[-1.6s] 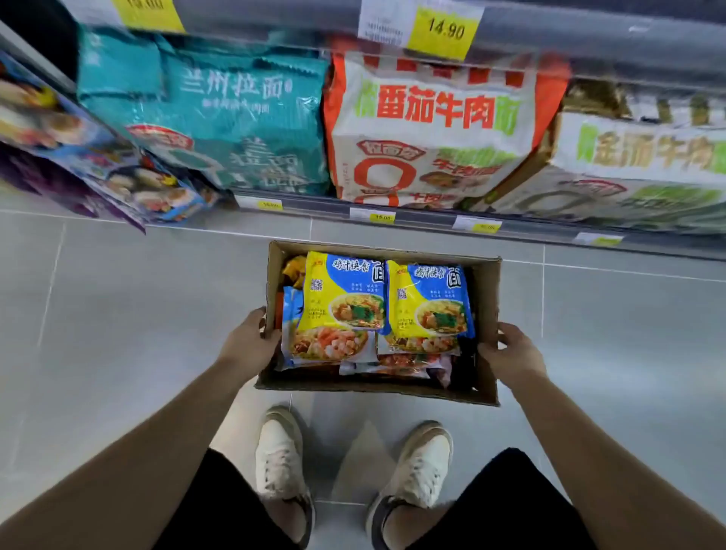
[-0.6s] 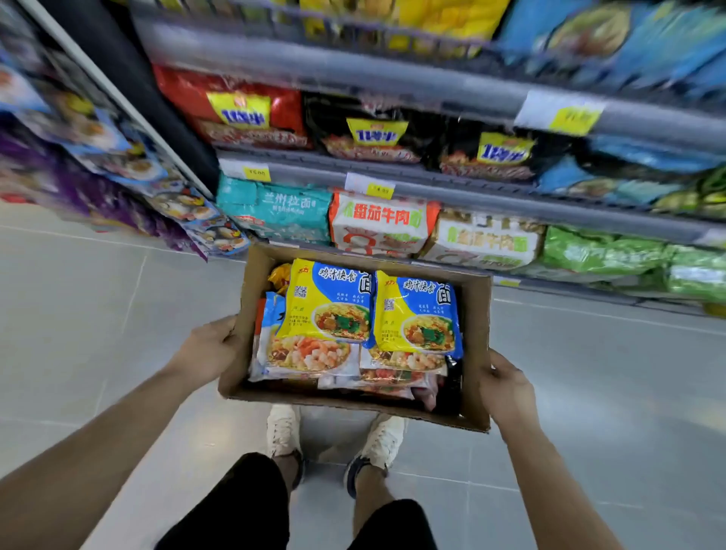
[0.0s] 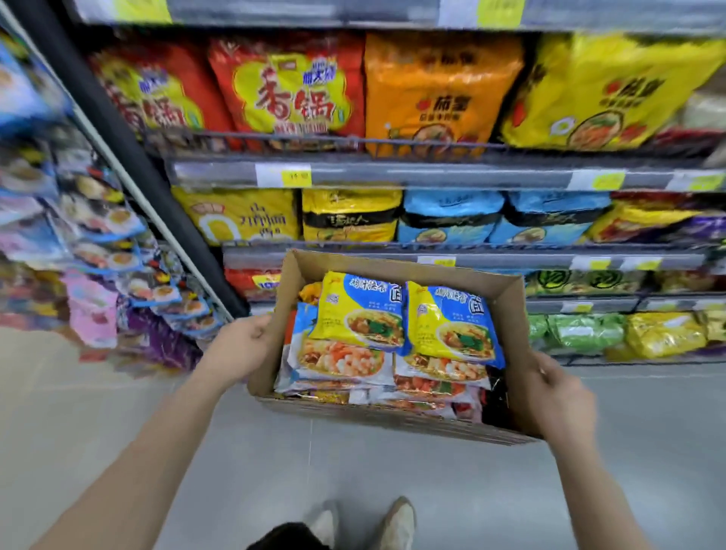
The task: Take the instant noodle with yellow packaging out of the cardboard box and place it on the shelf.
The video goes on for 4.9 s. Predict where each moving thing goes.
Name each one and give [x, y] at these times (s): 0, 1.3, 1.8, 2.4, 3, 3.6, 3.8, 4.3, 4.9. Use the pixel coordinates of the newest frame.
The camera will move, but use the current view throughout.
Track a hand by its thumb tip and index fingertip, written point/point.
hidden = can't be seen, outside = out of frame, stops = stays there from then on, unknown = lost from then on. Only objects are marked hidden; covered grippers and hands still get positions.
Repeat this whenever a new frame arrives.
open cardboard box: [391, 346] outside outside outside outside outside outside outside outside
yellow and blue noodle packet: [360, 312] outside outside outside outside outside outside outside outside
yellow and blue noodle packet: [453, 324] outside outside outside outside outside outside outside outside
blue and white noodle packet: [337, 356] outside outside outside outside outside outside outside outside
blue and white noodle packet: [442, 367] outside outside outside outside outside outside outside outside
left hand: [281, 324]/[282, 339] [632, 339]/[625, 355] outside outside outside outside outside outside outside
right hand: [529, 365]/[519, 354] outside outside outside outside outside outside outside outside

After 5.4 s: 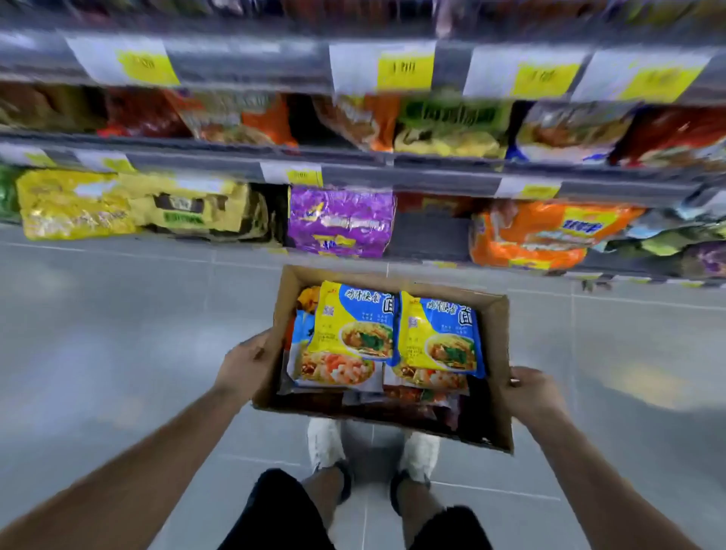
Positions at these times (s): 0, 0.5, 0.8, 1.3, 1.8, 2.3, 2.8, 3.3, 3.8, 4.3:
open cardboard box: [386, 357] [375, 324] [371, 328] [374, 328] [374, 328] [374, 328] [374, 328] [374, 328] hidden hidden
yellow and blue noodle packet: [354, 323] [353, 307] [351, 311] [350, 310] [351, 310] [346, 315] [335, 270] hidden hidden hidden
yellow and blue noodle packet: [439, 335] [411, 313] [408, 316] [407, 314] [407, 315] [404, 323] [459, 281] hidden hidden hidden
blue and white noodle packet: [331, 364] [340, 336] [338, 341] [339, 344] [339, 344] [339, 344] [339, 344] hidden hidden hidden
blue and white noodle packet: [427, 378] [403, 341] [400, 345] [400, 343] [400, 343] [400, 343] [400, 343] hidden hidden hidden
left hand: [281, 343]/[291, 346] [298, 330]/[308, 323] [299, 332]/[304, 328] [328, 321]/[317, 311] [345, 315]/[319, 311] [344, 326]/[331, 318] [321, 293]/[316, 271] unknown
right hand: [489, 383]/[492, 391] [451, 347]/[446, 345] [448, 346]/[444, 346] [432, 325]/[442, 321] [411, 322]/[435, 322] [407, 335]/[417, 334] [474, 307]/[476, 293] unknown

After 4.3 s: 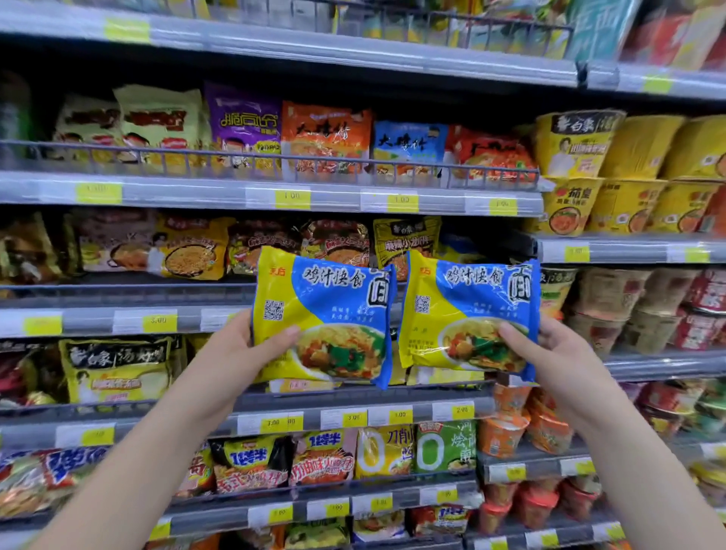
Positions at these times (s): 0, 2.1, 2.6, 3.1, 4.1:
yellow and blue noodle packet: [323, 318] [385, 275] [386, 274] [388, 275] [437, 255]
yellow and blue noodle packet: [470, 316] hidden hidden [456, 252] hidden
left hand: [298, 330]/[300, 311] [390, 280]/[388, 270] [393, 278]/[391, 269] [394, 279]/[392, 268] [444, 253]/[441, 252]

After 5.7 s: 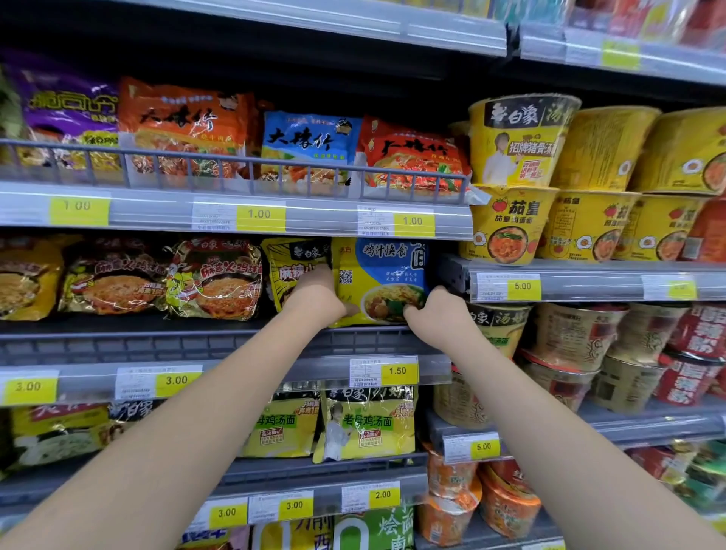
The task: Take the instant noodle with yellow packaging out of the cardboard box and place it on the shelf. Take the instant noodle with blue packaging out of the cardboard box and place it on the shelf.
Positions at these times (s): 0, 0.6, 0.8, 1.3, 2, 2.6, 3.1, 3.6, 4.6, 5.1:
left hand: [361, 309]/[328, 279] [345, 309]/[318, 269] [322, 315]/[301, 272] [172, 436]/[159, 395] outside outside outside outside outside outside
right hand: [410, 305]/[430, 303] [388, 296]/[408, 281] [357, 302]/[371, 274] [205, 434]/[208, 399] outside outside outside outside outside outside

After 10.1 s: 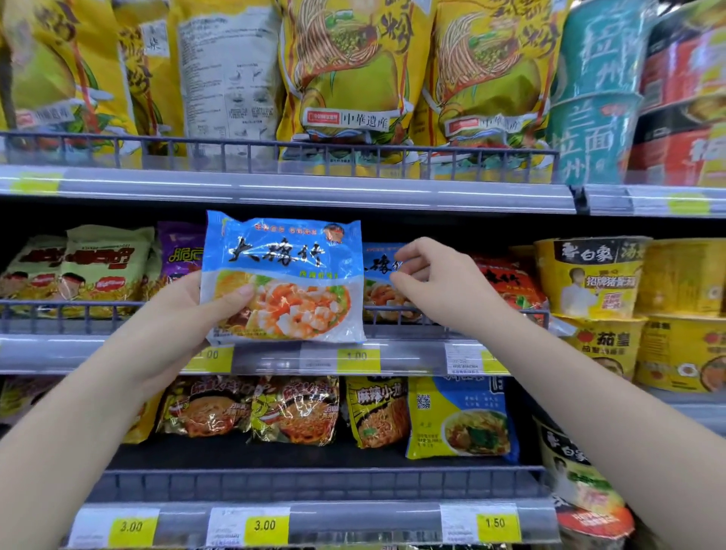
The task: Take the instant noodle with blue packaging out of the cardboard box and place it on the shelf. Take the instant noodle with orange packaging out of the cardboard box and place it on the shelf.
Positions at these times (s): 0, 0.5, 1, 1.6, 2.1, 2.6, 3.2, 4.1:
blue and white noodle packet: [284, 278] [339, 257] [380, 272] [385, 279] [384, 279] [370, 276] [370, 276] hidden
left hand: [258, 288]/[267, 284] [322, 251]/[310, 251] [359, 284]/[333, 261] [359, 294]/[329, 258] [358, 295]/[325, 268] [327, 294]/[317, 274] outside/[127, 534] outside
right hand: [393, 270]/[395, 256] [375, 267]/[398, 253] [414, 283]/[429, 266] [427, 290]/[437, 273] [427, 288]/[448, 269] [380, 289]/[389, 276] outside/[193, 529] outside

